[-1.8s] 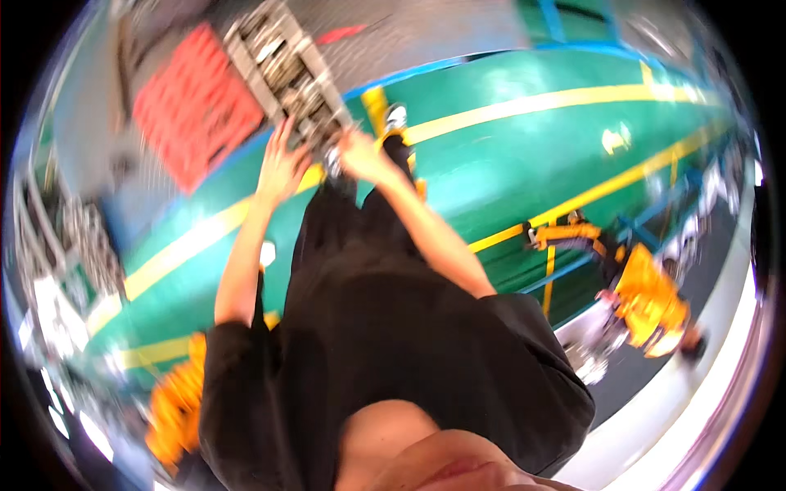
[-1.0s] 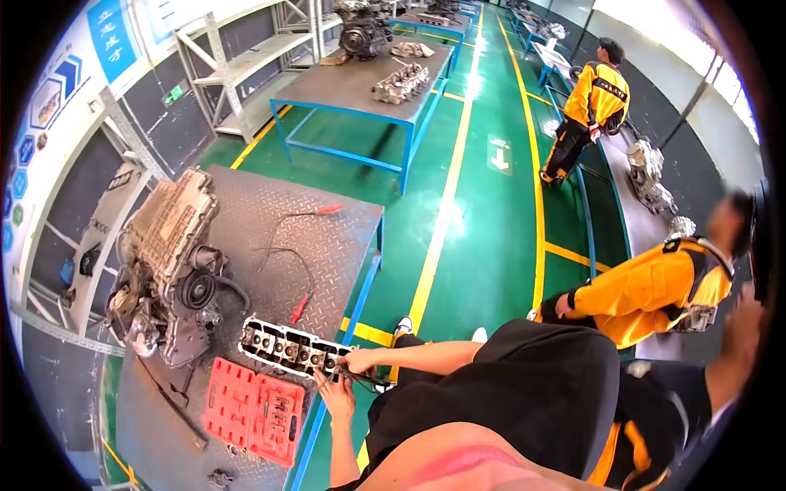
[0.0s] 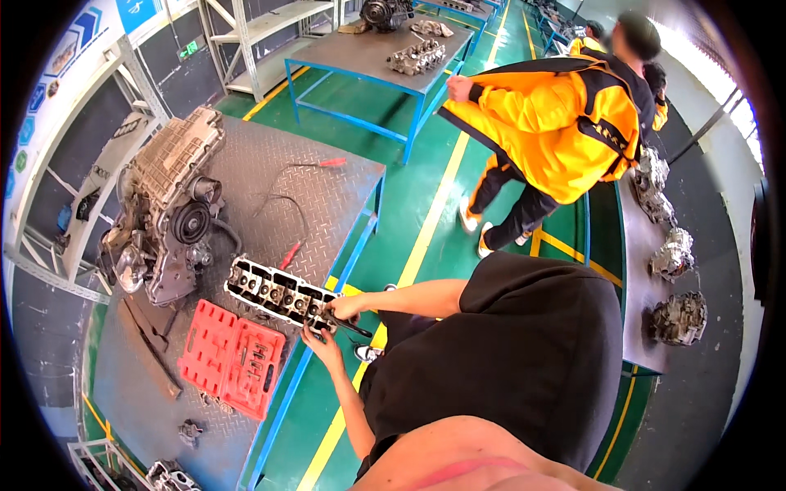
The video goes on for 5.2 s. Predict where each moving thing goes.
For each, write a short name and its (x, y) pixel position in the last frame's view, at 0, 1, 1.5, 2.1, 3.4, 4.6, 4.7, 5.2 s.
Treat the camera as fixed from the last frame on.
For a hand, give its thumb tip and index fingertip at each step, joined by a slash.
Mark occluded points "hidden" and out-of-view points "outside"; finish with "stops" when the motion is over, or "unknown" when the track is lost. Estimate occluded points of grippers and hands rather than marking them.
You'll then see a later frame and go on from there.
left hand: (322, 328)/(303, 321) (335, 335)/(327, 328) (344, 344)/(336, 330) (353, 348)/(338, 334) (337, 328)/(327, 318) (337, 328)/(328, 315) (338, 328)/(328, 315) (342, 322)/(330, 312)
right hand: (333, 321)/(326, 320) (355, 302)/(343, 304) (351, 298)/(344, 299) (351, 306)/(347, 308) (334, 308)/(332, 314) stops

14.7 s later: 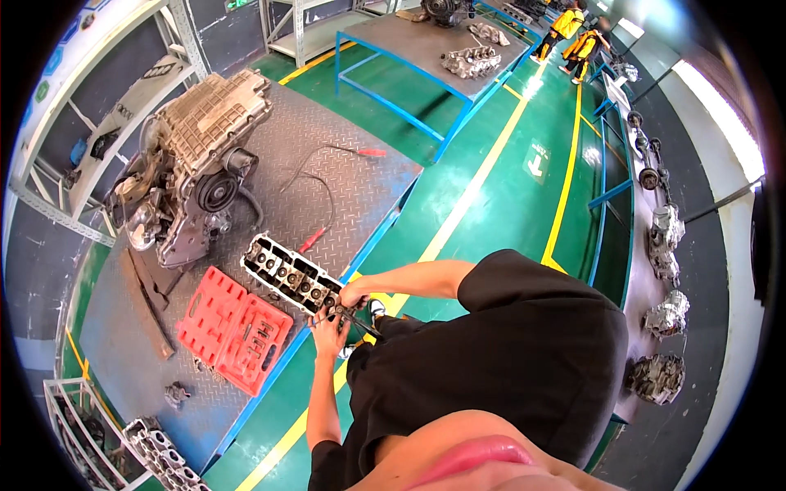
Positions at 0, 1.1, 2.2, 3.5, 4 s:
left hand: (348, 322)/(340, 311) (351, 318)/(341, 312) (348, 332)/(342, 326) (351, 333)/(342, 329) (353, 350)/(344, 350)
right hand: (344, 317)/(353, 310) (358, 291)/(348, 296) (361, 289)/(354, 295) (361, 290)/(355, 294) (364, 296)/(356, 296)

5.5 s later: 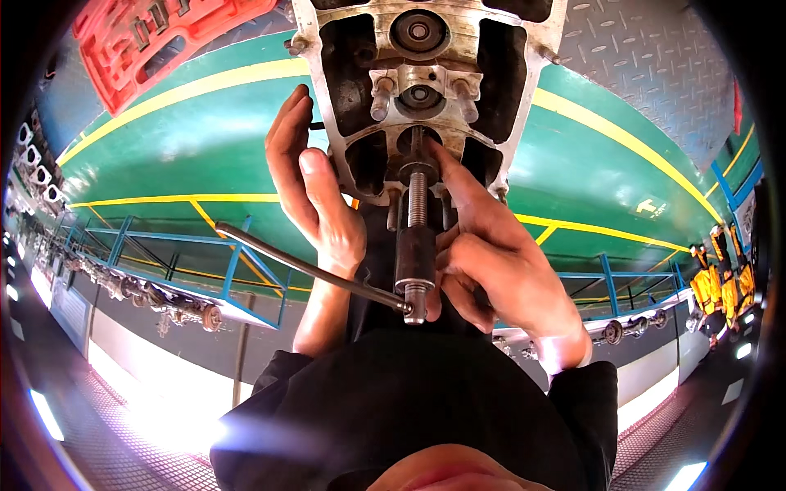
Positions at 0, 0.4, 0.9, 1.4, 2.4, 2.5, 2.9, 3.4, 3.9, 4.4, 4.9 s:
red-handled flexible magnetic pickup tool: hidden hidden hidden hidden outside outside outside (577, 190) (427, 265) (431, 285) (439, 297)
left hand: (301, 154)/(303, 103) (310, 136)/(322, 93) (318, 135)/(323, 91) (310, 131)/(325, 93) (217, 328)/(196, 302) (235, 402)/(212, 384) (641, 21)/outside (630, 233)/(618, 223) (474, 293)/(452, 287) (456, 286)/(446, 280) (461, 283)/(444, 284)

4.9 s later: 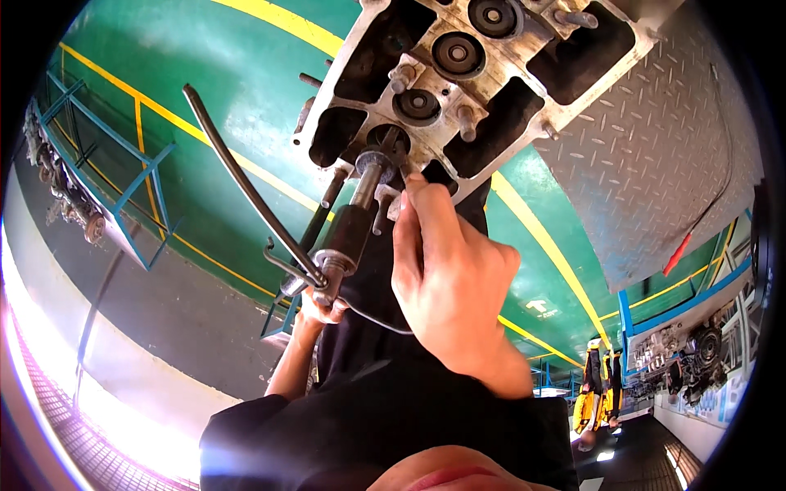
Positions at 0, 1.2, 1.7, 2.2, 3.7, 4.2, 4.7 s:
red-handled flexible magnetic pickup tool: (322, 301) (342, 265) (614, 155) (597, 157) stops
black C-clamp valve spring compressor: (346, 236) (346, 236) (346, 236) (346, 236) (307, 244) (307, 253) (301, 233)
left hand: (348, 296)/(329, 291) (393, 310)/(375, 288) (645, 204)/(649, 187) (375, 305)/(270, 190) (358, 195)/(343, 165) (356, 201)/(339, 175) (354, 186)/(342, 160)
right hand: (412, 204)/(414, 201) (584, 251)/(603, 233) unknown

